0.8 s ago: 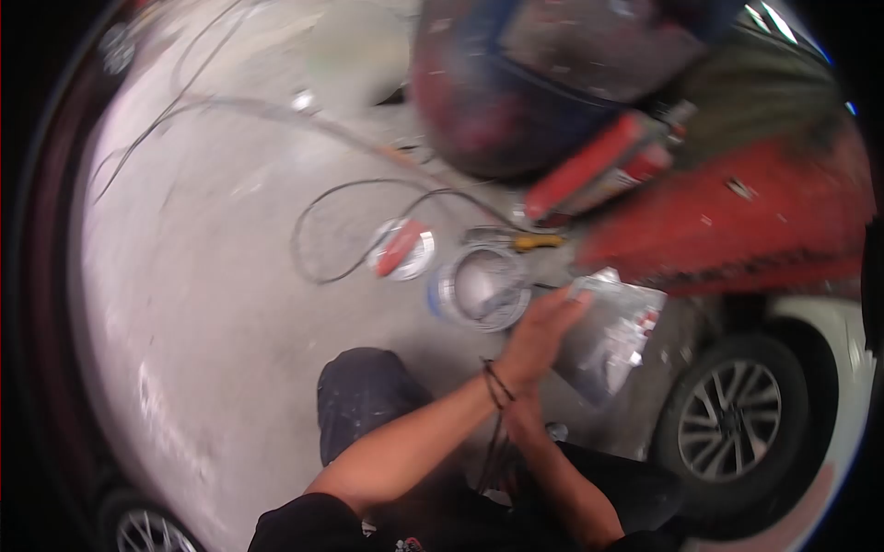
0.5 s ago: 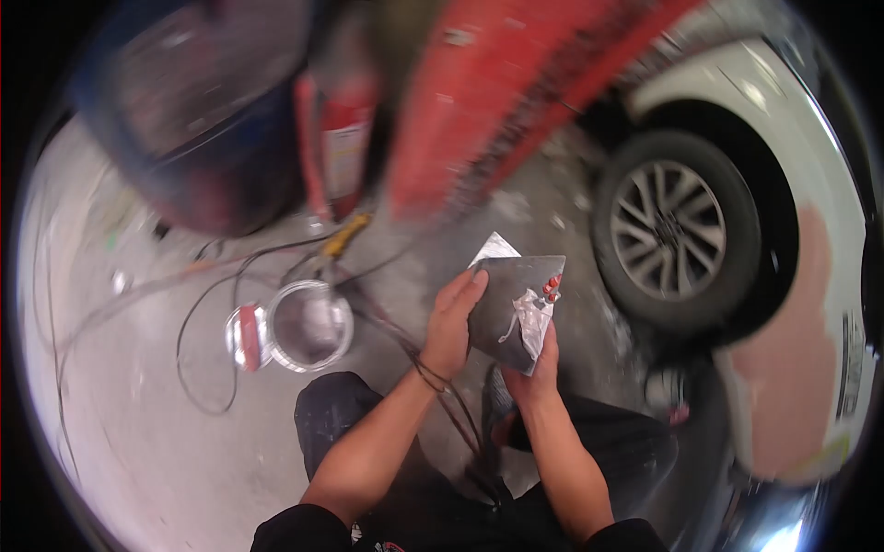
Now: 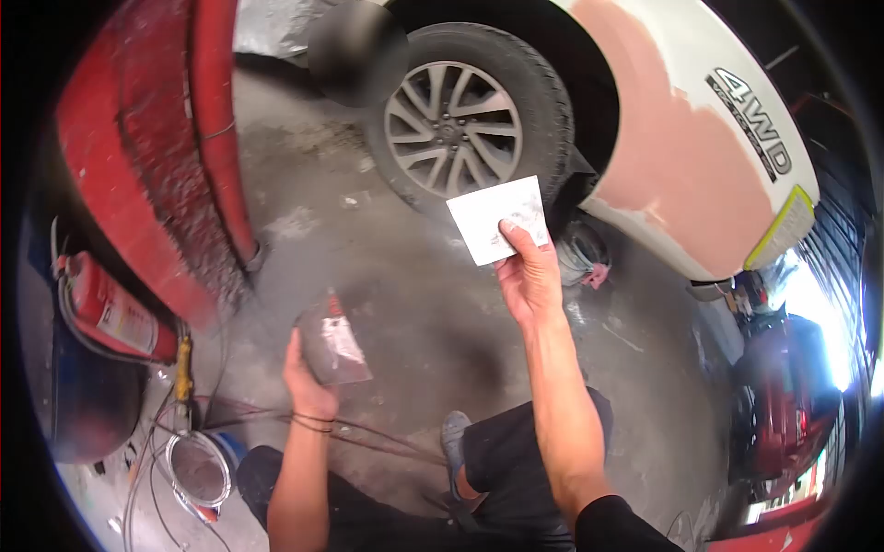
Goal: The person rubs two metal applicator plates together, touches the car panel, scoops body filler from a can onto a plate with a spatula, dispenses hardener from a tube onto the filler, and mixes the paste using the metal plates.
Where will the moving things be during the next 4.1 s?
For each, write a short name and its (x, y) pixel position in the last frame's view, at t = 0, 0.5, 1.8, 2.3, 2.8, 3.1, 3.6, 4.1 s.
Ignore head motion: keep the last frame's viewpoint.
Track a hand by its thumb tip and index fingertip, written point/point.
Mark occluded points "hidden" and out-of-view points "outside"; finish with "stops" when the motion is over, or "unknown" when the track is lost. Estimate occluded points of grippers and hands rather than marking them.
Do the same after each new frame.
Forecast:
gray metal plate with filler: (333, 344) (349, 332) (347, 341) (359, 343) (342, 362) (366, 350) (373, 362) (409, 360)
shiny metal applicator plate: (499, 218) (521, 237) (374, 363) (376, 367) (385, 354) (382, 355) (416, 370) (445, 329)
left hand: (297, 333)/(319, 319) (315, 320)/(336, 308) (337, 347)/(336, 332) (332, 338)/(345, 327) (321, 354)/(326, 343) (345, 346)/(343, 341) (351, 354)/(360, 342) (381, 345)/(390, 331)
right hand: (499, 228)/(506, 208) (571, 227)/(531, 206) (378, 391)/(363, 374) (395, 404)/(375, 379) (398, 387)/(380, 369) (394, 386)/(382, 368) (416, 412)/(399, 388) (443, 360)/(428, 338)

